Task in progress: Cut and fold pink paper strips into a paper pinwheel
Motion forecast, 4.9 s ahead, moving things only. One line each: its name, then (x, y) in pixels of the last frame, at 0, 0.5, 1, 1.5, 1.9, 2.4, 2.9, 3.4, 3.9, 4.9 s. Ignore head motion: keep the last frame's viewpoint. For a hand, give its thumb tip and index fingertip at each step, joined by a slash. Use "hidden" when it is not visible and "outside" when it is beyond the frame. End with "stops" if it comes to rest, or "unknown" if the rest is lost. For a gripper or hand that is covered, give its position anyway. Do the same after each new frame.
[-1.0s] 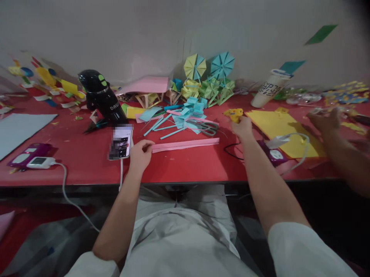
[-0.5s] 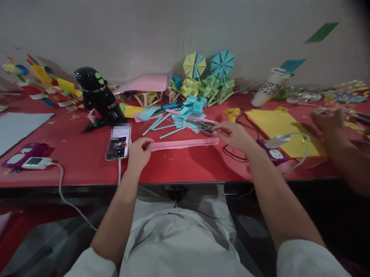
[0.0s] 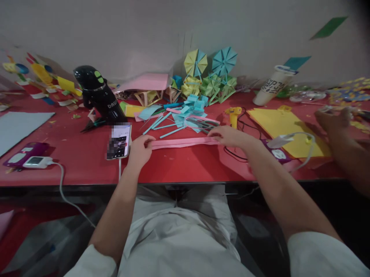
left hand: (149, 143)/(155, 140) (157, 141)/(162, 141) (161, 141)/(168, 141) (159, 142)/(166, 145) (170, 153)/(171, 147) (179, 156)/(179, 145) (175, 156)/(174, 145) (175, 156)/(173, 144) (172, 156)/(170, 144) (176, 158)/(172, 146)
right hand: (214, 138)/(206, 139) (212, 139)/(208, 141) (208, 139)/(203, 141) (211, 141)/(206, 144) (204, 148)/(199, 145) (187, 153)/(183, 144) (203, 152)/(201, 143) (203, 151)/(205, 142) (202, 151)/(201, 142) (197, 152)/(196, 143)

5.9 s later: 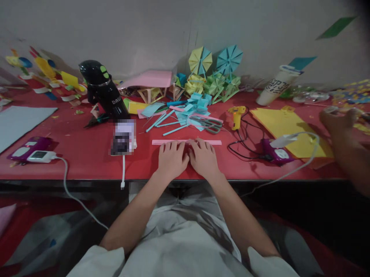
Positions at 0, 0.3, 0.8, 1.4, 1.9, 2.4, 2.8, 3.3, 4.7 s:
left hand: (185, 154)/(184, 143) (185, 155)/(185, 143) (185, 154)/(185, 143) (182, 155)/(175, 142) (176, 155)/(170, 143) (176, 156)/(171, 143) (176, 156)/(170, 143) (176, 156)/(171, 143) (177, 155)/(175, 142)
right hand: (190, 150)/(189, 141) (190, 150)/(188, 142) (190, 150)/(188, 143) (198, 149)/(199, 142) (201, 150)/(205, 143) (203, 149)/(206, 143) (203, 150)/(206, 143) (204, 151)/(206, 143) (190, 151)/(191, 141)

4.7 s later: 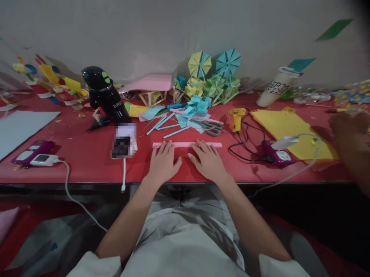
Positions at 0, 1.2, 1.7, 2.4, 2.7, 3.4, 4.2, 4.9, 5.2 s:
long folded pink paper strip: (187, 145) (187, 144) (187, 144) (187, 144) (188, 149) (197, 123) (191, 127) (181, 122) (178, 117)
left hand: (178, 158)/(176, 145) (184, 158)/(183, 144) (183, 158)/(184, 143) (183, 158)/(185, 146) (181, 156)/(184, 148) (178, 140)/(181, 137) (187, 128)/(184, 127) (183, 127)/(181, 128) (178, 127)/(179, 122)
right hand: (191, 154)/(192, 144) (189, 155)/(186, 144) (188, 156)/(188, 143) (189, 156)/(187, 145) (191, 155)/(188, 145) (203, 140)/(199, 138) (192, 119)/(194, 128) (202, 119)/(200, 122) (209, 129)/(207, 124)

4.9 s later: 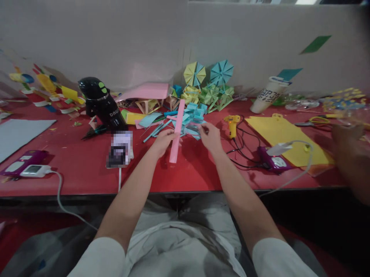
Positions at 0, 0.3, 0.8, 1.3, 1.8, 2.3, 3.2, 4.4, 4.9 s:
long folded pink paper strip: (178, 130) (174, 125) (173, 124) (173, 122) (173, 124) (173, 118) (168, 105) (183, 102) (161, 89)
green-handled scissors: (204, 132) (204, 132) (204, 135) (204, 135) (204, 136) (209, 130) (186, 131) (196, 128) (190, 134)
thin curled pink paper sliver: (197, 125) (196, 120) (200, 126) (215, 115) stops
left hand: (180, 135)/(178, 136) (175, 135)/(176, 129) (175, 134)/(175, 129) (175, 131)/(175, 127) (174, 135)/(177, 128) (176, 128)/(176, 126) (176, 127)/(174, 126) (184, 137)/(181, 131) (174, 119)/(168, 115)
right hand: (198, 126)/(196, 129) (206, 136)/(204, 131) (202, 132)/(201, 134) (220, 110)/(219, 111) (206, 141)/(210, 141) (208, 133)/(210, 136) (176, 141)/(183, 136) (183, 134)/(190, 131) (183, 133)/(189, 143)

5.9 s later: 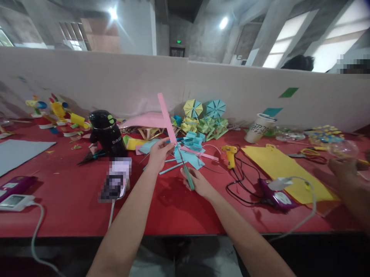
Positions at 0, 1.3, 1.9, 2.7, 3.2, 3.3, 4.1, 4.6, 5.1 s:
long folded pink paper strip: (167, 119) (169, 118) (168, 117) (170, 118) (171, 118) (171, 119) (174, 121) stops
left hand: (175, 144)/(171, 139) (178, 144)/(174, 139) (178, 144)/(173, 138) (179, 145)/(174, 140) (180, 147)/(176, 141) (180, 147)/(176, 141) (181, 149)/(177, 143) stops

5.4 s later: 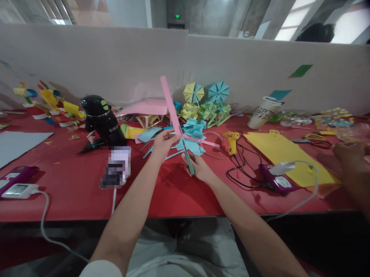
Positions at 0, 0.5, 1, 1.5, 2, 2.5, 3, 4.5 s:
long folded pink paper strip: (172, 107) (171, 106) (174, 108) (174, 109) (175, 111) (175, 110) (175, 109) (177, 116)
left hand: (182, 136)/(176, 131) (181, 136)/(177, 131) (184, 139)/(179, 133) (184, 140)/(179, 134) (185, 140)/(180, 135) (184, 140)/(180, 136) (184, 140)/(180, 135) (186, 145)/(182, 139)

